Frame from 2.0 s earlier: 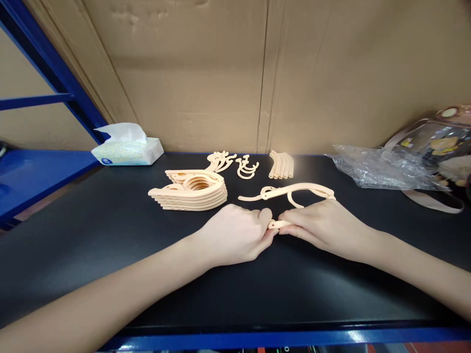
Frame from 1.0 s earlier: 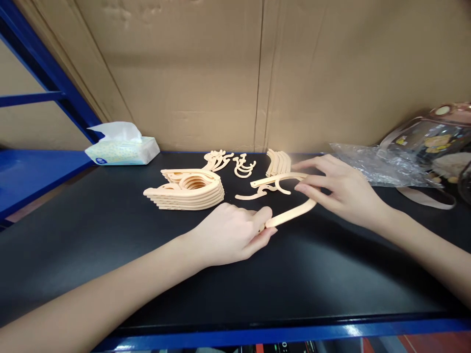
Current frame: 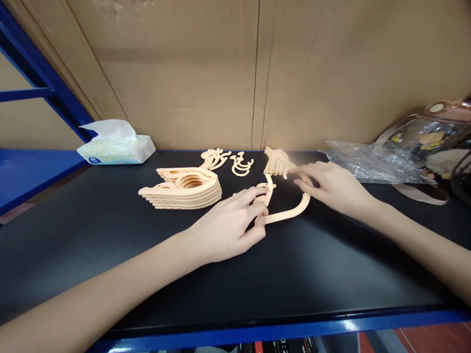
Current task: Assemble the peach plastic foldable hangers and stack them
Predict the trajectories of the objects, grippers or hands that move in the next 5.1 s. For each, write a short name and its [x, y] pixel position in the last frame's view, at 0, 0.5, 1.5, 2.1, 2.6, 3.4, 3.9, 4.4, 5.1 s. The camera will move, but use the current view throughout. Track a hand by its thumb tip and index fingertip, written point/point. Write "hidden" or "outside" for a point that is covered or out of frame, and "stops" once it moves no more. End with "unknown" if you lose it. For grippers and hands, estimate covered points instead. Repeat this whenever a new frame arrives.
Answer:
peach foldable hanger body: [300, 200] [295, 203] [271, 215] [252, 218] [253, 214] [265, 216] [267, 199] stops
small peach hanger clip piece: [259, 186] [259, 186] [259, 186] [259, 186] [279, 192] [295, 193] [289, 188] [299, 192] [284, 196]
left hand: [264, 220]/[265, 224] [260, 226]/[274, 220] [253, 202]/[250, 204] [250, 204]/[254, 200] [250, 198]/[248, 202] [274, 229]/[265, 224] [270, 205]/[259, 213] [269, 203]/[260, 208] [270, 206]/[259, 213]
right hand: [297, 180]/[290, 176] [290, 187]/[285, 179] [282, 222]/[274, 209] [279, 209]/[296, 218] [288, 189]/[282, 187] [296, 194]/[299, 197] [294, 192]/[295, 195] [295, 180]/[299, 200] [289, 194]/[294, 210]

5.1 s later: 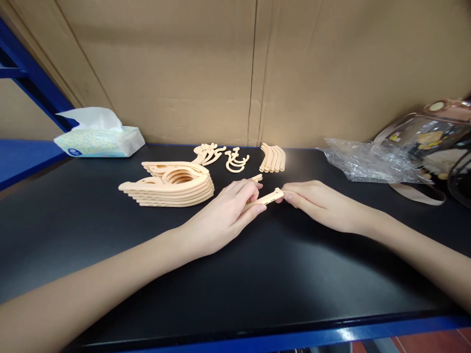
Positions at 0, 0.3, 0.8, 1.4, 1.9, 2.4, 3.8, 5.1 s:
left hand: [265, 205]/[253, 212] [264, 205]/[253, 212] [264, 209]/[264, 214] [264, 210]/[258, 219] stops
right hand: [285, 193]/[290, 210] [286, 195]/[288, 212] [285, 197]/[289, 212] [285, 194]/[289, 211] [279, 206]/[290, 212] [281, 209]/[293, 208] [281, 209]/[290, 210] [278, 204]/[298, 213]

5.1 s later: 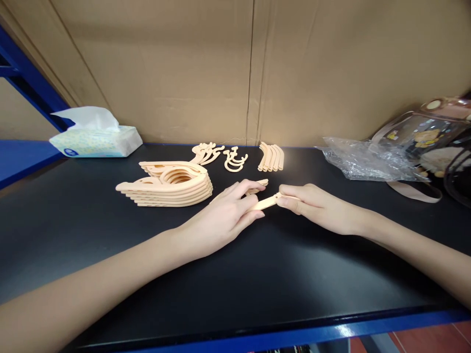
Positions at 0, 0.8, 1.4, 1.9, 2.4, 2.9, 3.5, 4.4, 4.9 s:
peach foldable hanger body: [263, 203] [265, 208] [265, 212] [254, 216] [254, 228] [253, 232] [254, 221] [269, 217] [265, 213]
small peach hanger clip piece: hidden hidden [291, 211] [300, 209] [279, 211] [268, 228] [279, 219] [253, 206] [249, 220]
left hand: [263, 212]/[256, 222] [263, 217]/[257, 223] [263, 219]/[261, 226] [268, 227]/[258, 211] [273, 251]/[261, 193] [271, 260]/[258, 187] [273, 249]/[261, 184] [247, 216]/[267, 190] [271, 246]/[262, 184]
right hand: [276, 203]/[296, 212] [280, 209]/[289, 210] [280, 212]/[294, 215] [291, 220]/[292, 216] [295, 243]/[287, 244] [284, 258]/[290, 254] [289, 234]/[269, 232] [279, 199]/[271, 193] [281, 188]/[272, 178]

